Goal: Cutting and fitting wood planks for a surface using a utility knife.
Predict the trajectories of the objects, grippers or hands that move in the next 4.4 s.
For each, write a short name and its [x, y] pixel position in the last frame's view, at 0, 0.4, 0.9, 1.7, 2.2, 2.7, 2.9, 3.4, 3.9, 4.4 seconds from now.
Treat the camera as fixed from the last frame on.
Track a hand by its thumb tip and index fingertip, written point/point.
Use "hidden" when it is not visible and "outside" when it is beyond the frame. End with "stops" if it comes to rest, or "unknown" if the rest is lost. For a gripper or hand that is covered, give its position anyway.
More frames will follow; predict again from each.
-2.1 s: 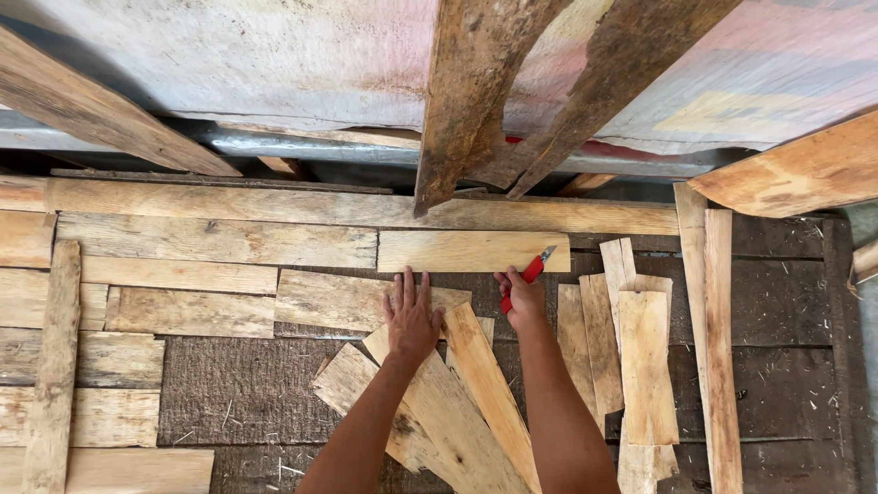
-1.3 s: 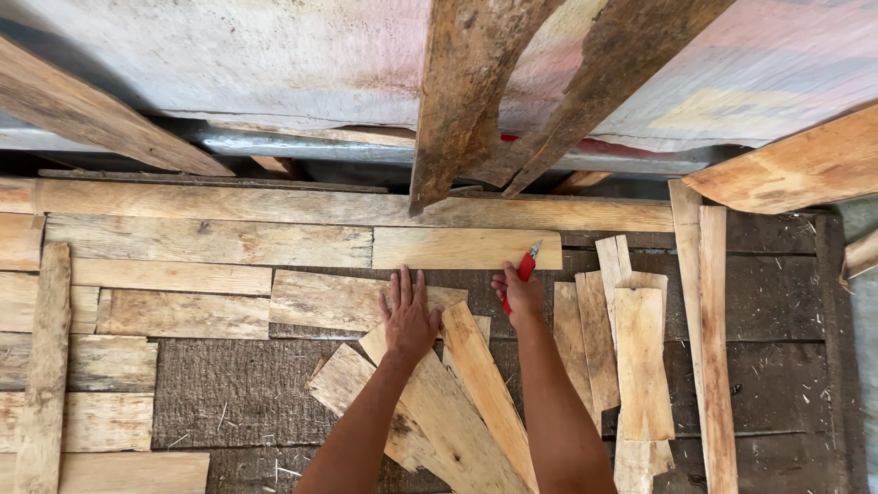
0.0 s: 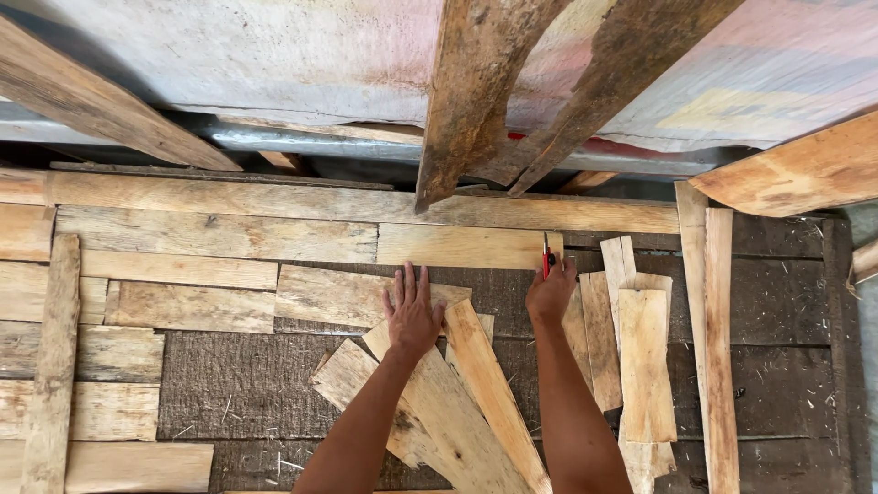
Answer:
left hand: [443, 300]/[421, 265] [427, 290]/[398, 262] [418, 291]/[387, 261] [414, 282]/[374, 260] [412, 275]/[379, 253] [415, 269]/[380, 238] [416, 268]/[380, 239] [416, 270]/[381, 239] [415, 273]/[379, 239] [407, 288]/[369, 256]

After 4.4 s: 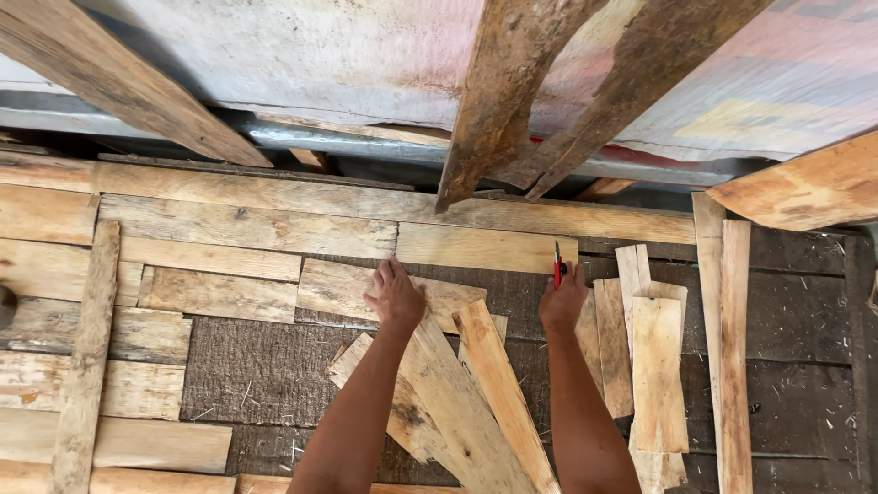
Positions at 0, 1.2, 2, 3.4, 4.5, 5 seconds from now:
red utility knife: [558, 266] [475, 357] [503, 299] [502, 293] [491, 289] [488, 288]
long wide pale plank: [456, 410] [456, 446] [442, 437] stops
orange-tinted plank: [502, 391] [488, 407] [474, 408] stops
dark-stained pale plank: [397, 408] [394, 417] [388, 358] stops
left hand: [423, 288]/[387, 255] [380, 354]/[365, 347] [374, 334]/[357, 306] [361, 329]/[343, 297] stops
right hand: [553, 278]/[569, 261] [465, 366]/[478, 369] [484, 303]/[489, 306] [485, 302]/[495, 290] [479, 297]/[490, 292] [477, 297]/[486, 289]

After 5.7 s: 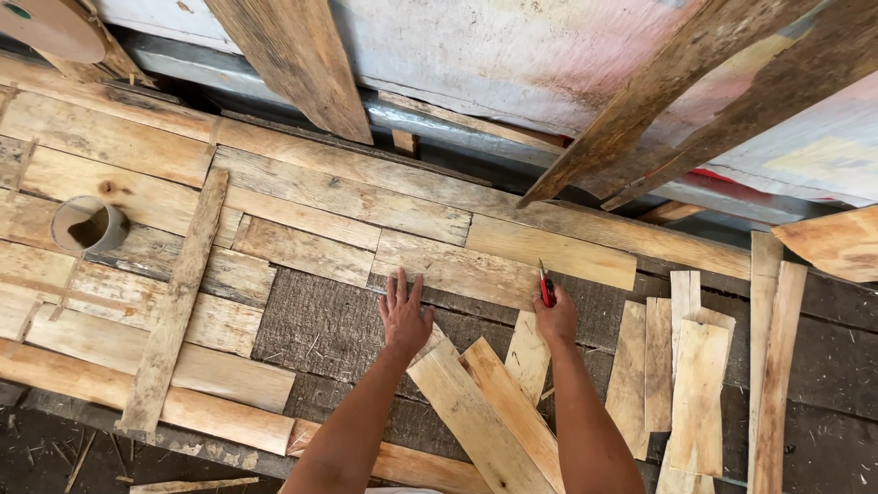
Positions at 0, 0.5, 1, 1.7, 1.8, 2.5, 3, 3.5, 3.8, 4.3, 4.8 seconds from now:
red utility knife: [546, 288] [541, 285] [482, 283] [466, 286] [467, 287] [464, 281] [469, 281] [467, 283] [475, 292] stops
left hand: [431, 307]/[418, 272] [430, 312]/[415, 271] [428, 315]/[418, 275] [372, 319]/[346, 286] [373, 318]/[349, 286] [374, 312]/[348, 281] [373, 310]/[353, 281] [369, 309]/[351, 279] [354, 315]/[342, 286] [344, 311]/[335, 277] [358, 298]/[356, 265]
right hand: [533, 296]/[545, 288] [530, 294]/[546, 279] [482, 294]/[492, 274] [474, 303]/[486, 277] [473, 302]/[487, 278] [469, 297]/[483, 273] [471, 299]/[478, 276] [463, 314]/[473, 292] [444, 325]/[453, 307] [408, 282]/[416, 258] [485, 302]/[496, 284]

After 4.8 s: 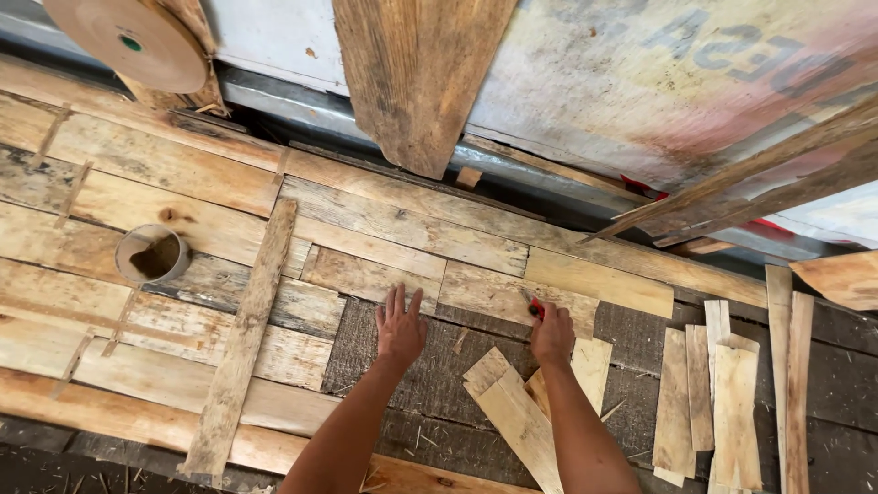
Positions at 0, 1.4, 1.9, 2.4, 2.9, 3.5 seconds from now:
red utility knife: [535, 307] [458, 284] [459, 283] [458, 284] [476, 298] [480, 356]
left hand: [422, 319]/[418, 287] [425, 318]/[420, 283] [422, 313]/[419, 284] [423, 311]/[420, 282] [421, 312]/[418, 283] [392, 381]/[391, 369]
right hand: [535, 321]/[545, 304] [468, 298]/[462, 277] [466, 296]/[461, 275] [465, 297]/[462, 277] [478, 311]/[479, 295] [502, 353]/[503, 348]

